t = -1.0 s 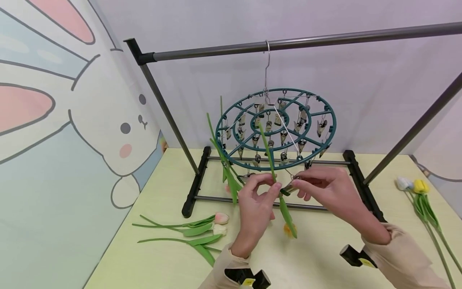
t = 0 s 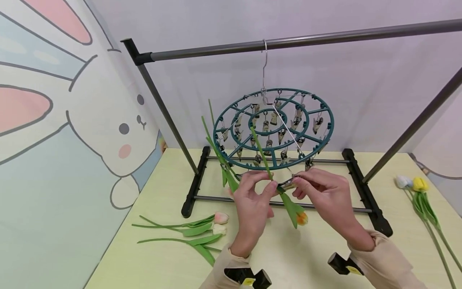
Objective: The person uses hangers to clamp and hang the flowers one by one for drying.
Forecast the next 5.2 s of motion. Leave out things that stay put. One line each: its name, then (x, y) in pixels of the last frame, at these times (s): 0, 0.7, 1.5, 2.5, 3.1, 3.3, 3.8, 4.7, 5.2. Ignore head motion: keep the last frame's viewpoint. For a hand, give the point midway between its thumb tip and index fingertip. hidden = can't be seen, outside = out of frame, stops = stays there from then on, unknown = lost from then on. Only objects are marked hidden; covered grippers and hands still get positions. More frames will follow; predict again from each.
orange tulip: (275, 185) (273, 185) (241, 183) stops
left hand: (276, 181) (273, 181) (267, 189) (292, 180) (294, 174) (294, 175) (293, 176) (289, 179) (286, 179)
right hand: (296, 183) (290, 184) (288, 186) (312, 193) (329, 196) (334, 196) (340, 197) (365, 196) (382, 193)

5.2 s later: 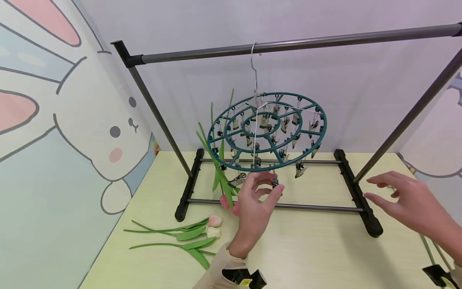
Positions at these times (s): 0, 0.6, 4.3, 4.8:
pale blue tulip: (416, 215) (416, 215) (405, 211) (405, 207)
right hand: (371, 193) (385, 199) (413, 217) (409, 207)

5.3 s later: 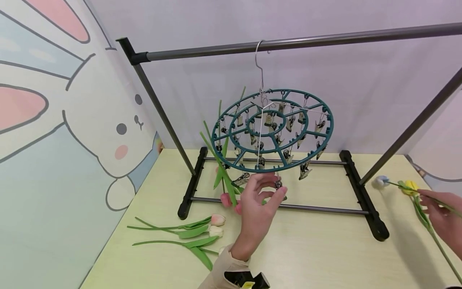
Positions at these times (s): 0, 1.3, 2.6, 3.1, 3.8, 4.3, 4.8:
pale blue tulip: hidden (438, 185) (404, 184) (369, 182) (337, 180) (306, 185) (287, 189)

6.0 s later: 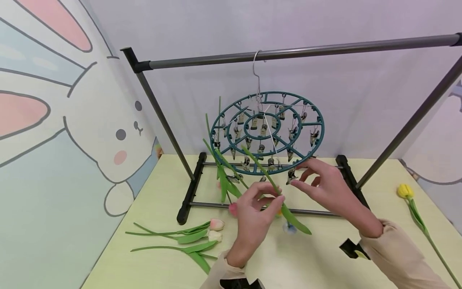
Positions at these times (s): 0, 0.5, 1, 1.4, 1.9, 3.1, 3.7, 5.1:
pale blue tulip: (276, 189) (266, 187) (264, 188) (265, 187) (264, 189) (261, 185) (237, 194) (237, 194)
left hand: (284, 196) (279, 192) (275, 191) (273, 190) (270, 189) (266, 186) (260, 193) (290, 183)
right hand: (295, 179) (292, 180) (292, 179) (293, 182) (291, 186) (285, 185) (286, 187) (334, 194)

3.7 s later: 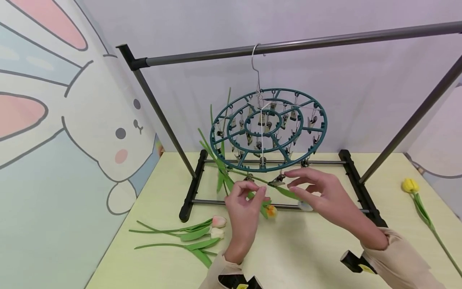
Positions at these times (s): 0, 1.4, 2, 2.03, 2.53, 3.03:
left hand: (265, 191) (295, 180) (294, 178) (294, 178) (294, 180) (295, 182)
right hand: (291, 183) (341, 189) (366, 189) (368, 190) (387, 192) (403, 195)

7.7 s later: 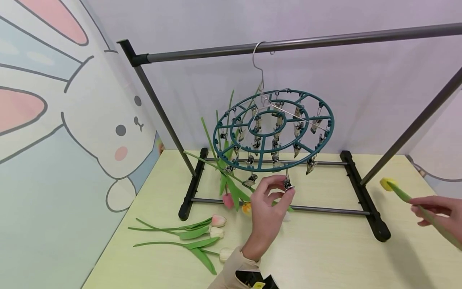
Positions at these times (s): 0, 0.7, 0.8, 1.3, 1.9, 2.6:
yellow tulip: (429, 214) (434, 187) (432, 186) (421, 180) (394, 177) (352, 183)
left hand: (292, 186) (292, 186) (291, 186) (286, 184) (281, 187) (286, 192)
right hand: (418, 206) (435, 181) (434, 180) (419, 177) (390, 180) (349, 193)

